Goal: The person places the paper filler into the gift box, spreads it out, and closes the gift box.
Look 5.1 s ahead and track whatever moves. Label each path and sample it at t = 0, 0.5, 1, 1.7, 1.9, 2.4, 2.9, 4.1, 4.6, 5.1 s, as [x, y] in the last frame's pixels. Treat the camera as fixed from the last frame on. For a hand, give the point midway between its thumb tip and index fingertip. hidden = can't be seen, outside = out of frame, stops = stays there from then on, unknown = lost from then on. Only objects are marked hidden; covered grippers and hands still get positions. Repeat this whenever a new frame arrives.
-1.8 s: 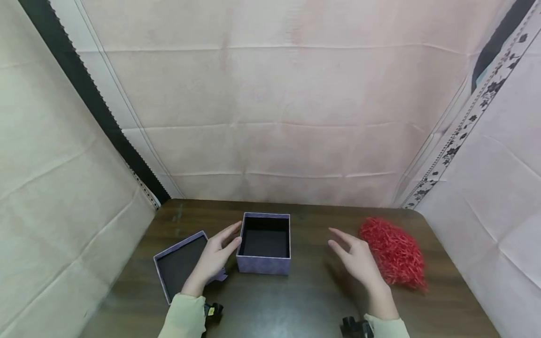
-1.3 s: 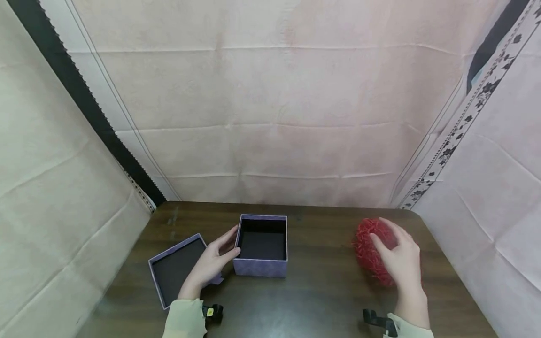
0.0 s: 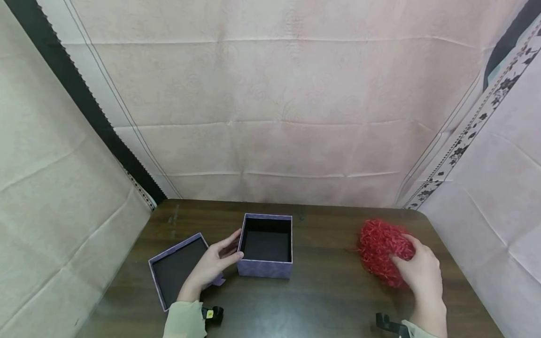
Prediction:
clump of red shredded paper: [387, 246] [390, 240] [391, 234] [389, 227] [387, 226] [375, 225] [371, 225] [311, 233] [295, 231] [281, 232]
right hand: [398, 244] [402, 233] [409, 229] [403, 224] [401, 224] [390, 223] [384, 223] [323, 229] [306, 227] [292, 225]

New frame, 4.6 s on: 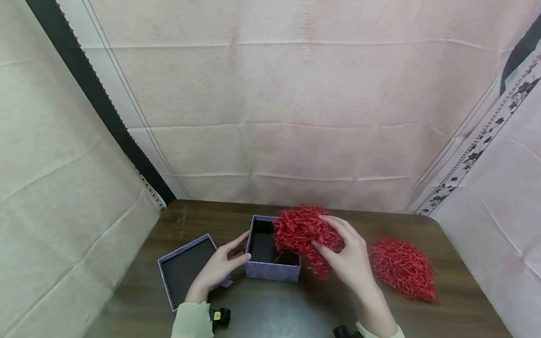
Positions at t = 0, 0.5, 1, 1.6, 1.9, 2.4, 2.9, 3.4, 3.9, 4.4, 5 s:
clump of red shredded paper: [305, 234] [292, 234] [285, 234] [279, 237] [275, 240] [270, 242] [267, 244] stops
right hand: [315, 230] [301, 228] [292, 226] [282, 229] [275, 230] [265, 232] [261, 238] [265, 238] [274, 249] [267, 246] [264, 244]

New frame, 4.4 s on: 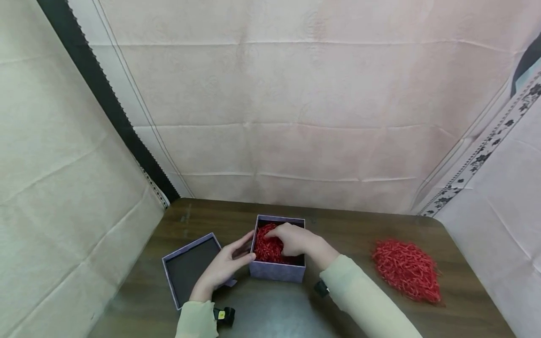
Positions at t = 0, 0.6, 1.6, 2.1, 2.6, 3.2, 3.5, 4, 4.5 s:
right hand: [271, 246] [269, 244] [270, 244] [277, 236] [282, 238] [286, 240] [295, 238] [334, 245] [375, 253]

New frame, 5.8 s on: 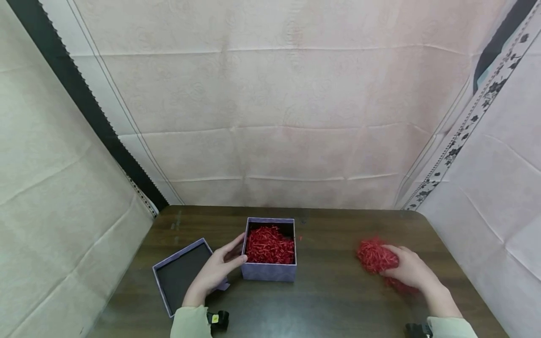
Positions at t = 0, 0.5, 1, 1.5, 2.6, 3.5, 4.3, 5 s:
clump of red shredded paper: [382, 260] [382, 244] [357, 243] [324, 247] [270, 233] [258, 243] stops
right hand: [379, 260] [377, 242] [352, 239] [321, 245] [273, 232] [258, 244] [262, 240] [266, 247]

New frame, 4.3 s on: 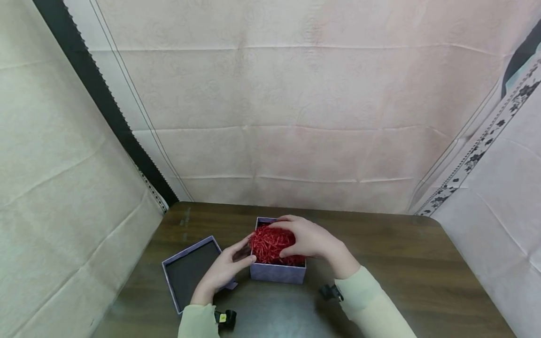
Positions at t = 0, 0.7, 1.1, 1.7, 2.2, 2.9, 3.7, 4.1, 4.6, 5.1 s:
right hand: [272, 241] [275, 248] [274, 242] [273, 239] [256, 248] [262, 254] [278, 250] [277, 249] [281, 242] [258, 247]

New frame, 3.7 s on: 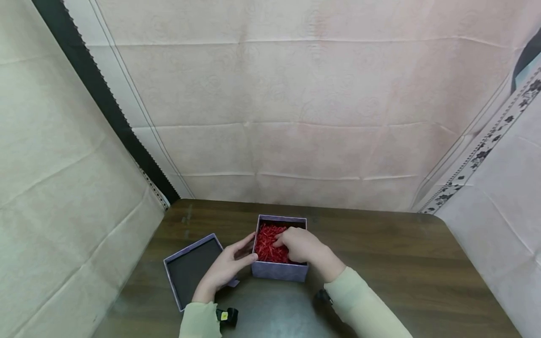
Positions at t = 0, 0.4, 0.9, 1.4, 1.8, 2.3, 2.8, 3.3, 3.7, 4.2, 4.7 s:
right hand: [279, 248] [279, 247] [283, 240] [260, 245] [263, 250] [263, 246] [265, 251] [272, 242] [287, 236] stops

